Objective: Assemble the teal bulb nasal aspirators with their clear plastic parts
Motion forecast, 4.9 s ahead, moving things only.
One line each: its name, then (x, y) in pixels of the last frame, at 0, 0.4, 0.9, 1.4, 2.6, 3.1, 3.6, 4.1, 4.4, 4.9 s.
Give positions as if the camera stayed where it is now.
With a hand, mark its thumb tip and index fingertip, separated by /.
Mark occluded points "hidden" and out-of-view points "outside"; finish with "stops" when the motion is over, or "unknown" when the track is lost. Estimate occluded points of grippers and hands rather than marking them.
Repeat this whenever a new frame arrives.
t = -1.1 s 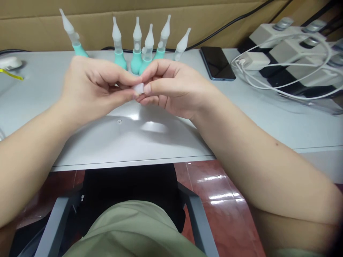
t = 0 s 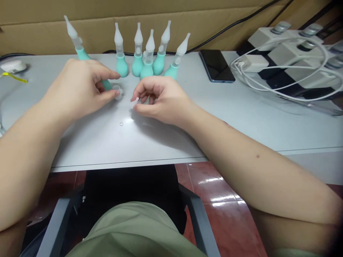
white tapered nozzle tip: (136, 104) (132, 109) stops
clear plastic chamber: (118, 92) (119, 93) (128, 89) (135, 86) (136, 88) (137, 90) (136, 92) (137, 92) (136, 92) (136, 89)
small clear valve cap: (121, 124) (121, 124) (132, 109) (148, 86) (142, 87) (141, 89) (137, 91) (136, 91) (139, 90) (140, 87)
left hand: (120, 98)/(120, 80) (119, 97)/(119, 88) (133, 92)/(131, 78) (146, 82)/(141, 72) (142, 84)/(144, 77) (141, 84)/(144, 79) (142, 88)/(145, 80) (142, 86)/(144, 82) (145, 90)/(144, 81) (143, 87)/(144, 82)
right hand: (136, 107)/(137, 101) (130, 110)/(123, 110) (130, 121)/(132, 133) (142, 87)/(148, 88) (139, 87)/(144, 84) (134, 92)/(146, 86) (128, 95)/(142, 89) (129, 95)/(145, 88) (129, 92)/(148, 84) (130, 89)/(143, 83)

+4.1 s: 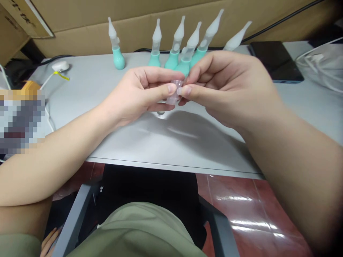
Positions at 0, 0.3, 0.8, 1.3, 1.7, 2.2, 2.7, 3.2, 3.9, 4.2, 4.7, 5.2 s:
white tapered nozzle tip: (161, 113) (161, 113) (161, 113) (161, 113) (161, 113) (161, 113) (161, 113) (161, 113) (161, 113) (161, 113) (161, 113) (166, 107)
clear plastic chamber: (175, 92) (175, 91) (174, 88) (175, 86) (174, 86) (173, 86) (172, 89) (172, 88) (167, 72) (172, 82) (153, 103) (145, 107)
small clear valve cap: (180, 91) (182, 90) (181, 87) hidden hidden hidden (172, 88) hidden hidden hidden hidden hidden
left hand: (179, 86)/(183, 80) (185, 90)/(185, 80) (181, 87)/(184, 81) (182, 92)/(179, 87) (182, 88)/(183, 85) (175, 85)/(184, 72) (173, 90)/(183, 79) (173, 90)/(187, 71) (189, 85)/(181, 44) (186, 92)/(185, 59) (160, 111)/(163, 89) (152, 116)/(154, 102)
right hand: (172, 95)/(186, 87) (171, 92)/(191, 84) (168, 89)/(184, 83) (163, 89)/(191, 80) (163, 90)/(196, 81) (170, 89)/(194, 77) (168, 95)/(188, 72) (167, 93)/(190, 69) (161, 95)/(170, 70) (161, 101)/(162, 79) (163, 108)/(158, 100) (165, 108)/(163, 108)

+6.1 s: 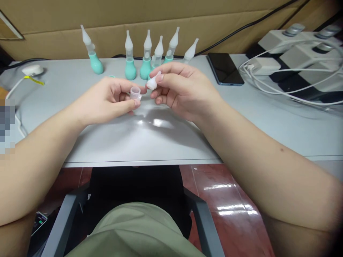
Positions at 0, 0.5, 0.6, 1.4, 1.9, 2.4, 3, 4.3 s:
white tapered nozzle tip: (153, 82) (153, 79) (153, 78) (152, 84) (150, 90) (149, 90) (148, 91) (174, 65)
clear plastic chamber: (136, 95) (142, 91) (141, 89) (140, 86) (141, 90) (141, 90) (140, 91) (165, 63)
small clear valve cap: (139, 98) (143, 91) (141, 88) (138, 86) (140, 87) (140, 88) (140, 88) hidden
left hand: (145, 107)/(144, 101) (149, 88)/(147, 100) (147, 84)/(146, 95) (146, 92)/(146, 94) (147, 95)/(143, 98) (149, 95)/(144, 100) (152, 97)/(144, 100) (131, 71)/(127, 69)
right hand: (142, 74)/(154, 76) (147, 74)/(155, 74) (148, 74)/(156, 73) (145, 83)/(153, 78) (140, 92)/(147, 86) (140, 94)/(148, 87) (145, 94)/(152, 88) (166, 55)/(169, 67)

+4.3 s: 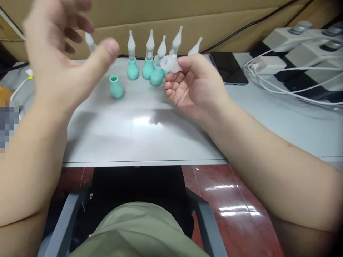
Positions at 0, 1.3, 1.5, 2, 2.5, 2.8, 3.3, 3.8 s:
white tapered nozzle tip: (177, 66) (169, 75) (167, 80) (166, 88) (165, 91) (164, 91) hidden hidden
clear plastic chamber: (168, 64) (154, 84) (152, 88) (152, 92) (151, 94) (151, 96) (151, 94) (149, 96)
teal rubber bulb: (116, 87) (139, 99) (137, 98) (135, 98) stops
left hand: (134, 71)/(130, 70) (156, 101)/(148, 103) (152, 99)/(144, 103) (153, 94)/(142, 104) (153, 99)/(145, 104) (156, 102)/(146, 105) (148, 104)/(140, 101) (144, 104)/(136, 104)
right hand: (169, 55)/(172, 67) (150, 81)/(161, 74) (149, 85)/(158, 78) (144, 93)/(153, 90) (146, 98)/(152, 95) (143, 98)/(151, 97) (145, 90)/(152, 95) (144, 98)/(148, 95)

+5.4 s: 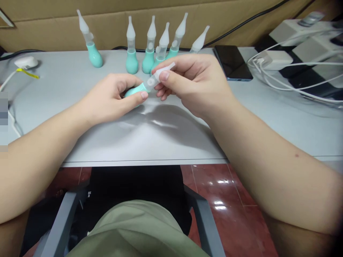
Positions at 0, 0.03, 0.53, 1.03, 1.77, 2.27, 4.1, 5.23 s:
white tapered nozzle tip: (164, 70) (164, 70) (162, 75) (141, 52) (131, 43) (122, 46) (124, 73) hidden
clear plastic chamber: (152, 82) (151, 82) (150, 86) (138, 69) (133, 61) (124, 62) (124, 88) (114, 80)
small clear valve cap: (152, 81) (152, 81) (150, 85) (137, 70) (134, 60) (124, 61) (125, 88) hidden
teal rubber bulb: (136, 92) (135, 92) (136, 93) (134, 88) (135, 78) (126, 76) (126, 100) (113, 87)
white tapered nozzle tip: (200, 41) (200, 41) (200, 41) (200, 41) (193, 34) hidden (153, 38) (168, 72)
clear plastic chamber: (194, 54) (194, 54) (194, 54) (194, 54) (183, 52) hidden (151, 59) (164, 88)
teal rubber bulb: (187, 62) (187, 62) (187, 62) (187, 62) (171, 71) hidden (146, 75) (163, 96)
left hand: (160, 95)/(143, 102) (160, 95)/(143, 102) (160, 99)/(150, 100) (149, 83)/(137, 80) (176, 88)/(160, 77) (133, 75)/(127, 70) (132, 102)/(127, 93) (153, 87)/(140, 51)
right hand: (144, 72)/(154, 78) (145, 70)/(153, 78) (145, 75)/(159, 91) outside (162, 78)/(175, 61) unknown

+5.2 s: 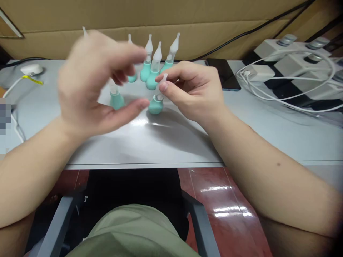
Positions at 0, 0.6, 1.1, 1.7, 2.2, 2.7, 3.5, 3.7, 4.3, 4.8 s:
white tapered nozzle tip: (163, 83) (158, 94) (158, 95) (157, 100) (161, 93) (152, 109) hidden hidden hidden (152, 128)
clear plastic chamber: (159, 96) (151, 103) (151, 104) (150, 105) (151, 97) (149, 95) (151, 96) (152, 97) (156, 102) (172, 87)
teal rubber bulb: (156, 106) (140, 120) (137, 119) (135, 121) (136, 116) (137, 115) (143, 118) (143, 119) (145, 116) (147, 117)
left hand: (149, 96)/(138, 64) (156, 106)/(156, 113) (155, 105)/(151, 117) (153, 109)/(151, 117) (159, 102)/(151, 109) (147, 98)/(148, 103) (161, 102)/(153, 105) (163, 106)/(154, 106) (162, 117)/(157, 115) (158, 118)/(160, 111)
right hand: (151, 84)/(156, 86) (153, 88)/(163, 90) (155, 84)/(163, 92) (154, 91)/(155, 99) (154, 88)/(158, 92) (149, 114)/(150, 110) (146, 102)/(160, 97) (146, 101)/(161, 93) (146, 99)/(153, 106) (173, 73)/(168, 85)

